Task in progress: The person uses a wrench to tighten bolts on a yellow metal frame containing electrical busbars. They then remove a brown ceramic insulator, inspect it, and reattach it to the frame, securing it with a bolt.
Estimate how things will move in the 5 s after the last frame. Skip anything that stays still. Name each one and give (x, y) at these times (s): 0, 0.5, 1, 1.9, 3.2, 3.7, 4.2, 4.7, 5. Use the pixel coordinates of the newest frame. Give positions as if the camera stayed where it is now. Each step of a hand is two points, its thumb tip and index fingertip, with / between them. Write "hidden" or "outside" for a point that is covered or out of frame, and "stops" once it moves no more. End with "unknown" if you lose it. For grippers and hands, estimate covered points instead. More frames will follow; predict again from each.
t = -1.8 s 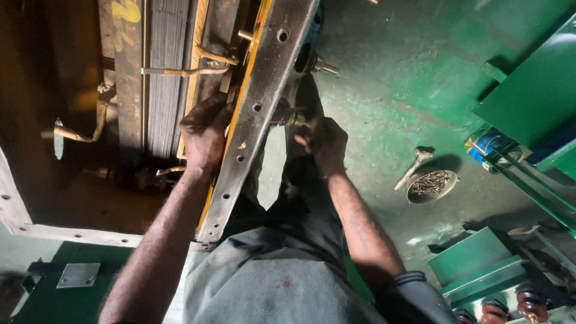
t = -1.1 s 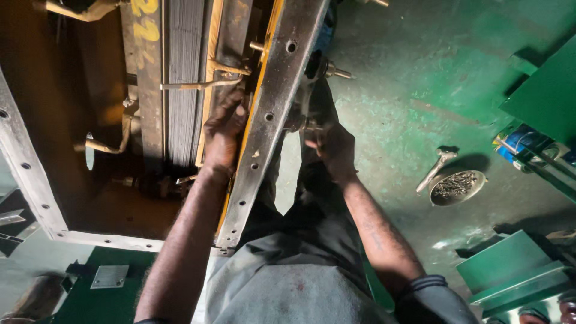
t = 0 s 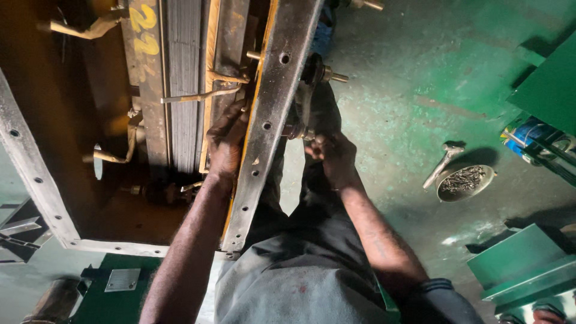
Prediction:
brown ceramic insulator with brass stud: (293, 131) (292, 124) (292, 127) (292, 128) (293, 127) (296, 130) (295, 129) (260, 118) (287, 109)
left hand: (248, 114)/(252, 104) (249, 117)/(252, 101) (246, 111)/(256, 102) (243, 108)/(240, 99) (241, 109)/(239, 100) (242, 108)/(254, 110) (242, 108)/(264, 113) (259, 132)/(260, 115) (279, 132)/(272, 106)
right hand: (323, 134)/(318, 140) (325, 122)/(315, 127) (315, 138)/(316, 139) (320, 131)/(317, 130) (322, 127)/(315, 142) (321, 132)/(317, 142) (325, 129)/(324, 146) (291, 139)/(299, 111) (329, 114)/(330, 92)

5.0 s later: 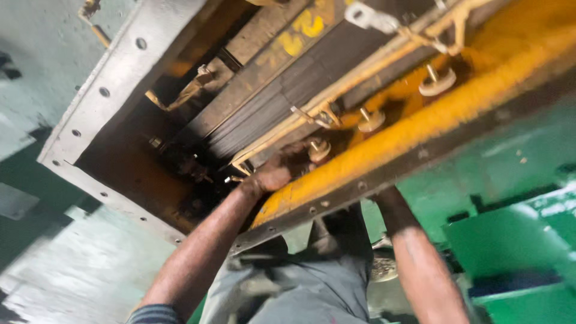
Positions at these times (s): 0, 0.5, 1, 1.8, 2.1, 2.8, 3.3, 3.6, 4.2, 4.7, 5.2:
brown ceramic insulator with brass stud: (319, 150) (327, 163) (326, 165) (323, 166) (323, 165) (320, 163) (315, 150) (317, 147) (318, 143) stops
left hand: (311, 170)/(315, 144) (318, 173)/(324, 151) (321, 171)/(325, 157) (322, 182)/(325, 158) (328, 176)/(330, 153) (323, 175)/(326, 149) (318, 166)/(321, 148) (315, 141)/(314, 148) (317, 137)/(322, 146) (316, 138)/(324, 140) (314, 136)/(321, 141)
right hand: (344, 173)/(353, 156) (366, 177)/(374, 158) (364, 182)/(369, 163) (336, 209)/(337, 191) (363, 179)/(366, 164) (357, 196)/(357, 182) (350, 200)/(352, 191) (336, 192)/(356, 175) (349, 193)/(352, 184) (355, 190)/(347, 189) (320, 183)/(353, 168)

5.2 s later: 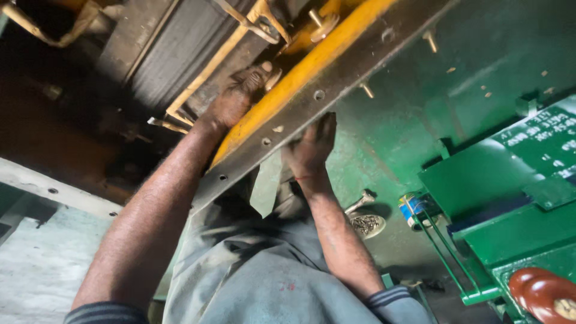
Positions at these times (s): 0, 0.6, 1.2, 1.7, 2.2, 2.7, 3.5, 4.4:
brown ceramic insulator with brass stud: (272, 79) (288, 80) (298, 85) (300, 87) (303, 85) (304, 81) (308, 79) (289, 81)
left hand: (264, 71)/(276, 80) (280, 69)/(289, 78) (287, 72)/(297, 80) (287, 72)/(298, 82) (297, 95)/(299, 81) (296, 94)/(297, 72) (299, 96)/(298, 74) (289, 79)/(276, 79)
right hand: (281, 129)/(315, 104) (312, 118)/(315, 106) (316, 118)/(321, 104) (322, 103)/(329, 88) (314, 126)/(321, 108) (306, 137)/(315, 118) (320, 118)/(326, 99) (298, 128)/(309, 108)

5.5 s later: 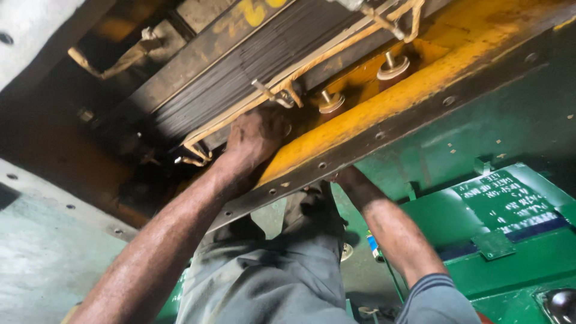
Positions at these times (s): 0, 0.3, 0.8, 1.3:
brown ceramic insulator with brass stud: (284, 128) (275, 126) (268, 128) (272, 133)
left hand: (282, 121)/(282, 119) (281, 130)/(283, 121) (270, 126)/(270, 122) (271, 149)/(271, 128)
right hand: (299, 152)/(306, 130) (297, 177)/(303, 150) outside (553, 36)/(570, 31)

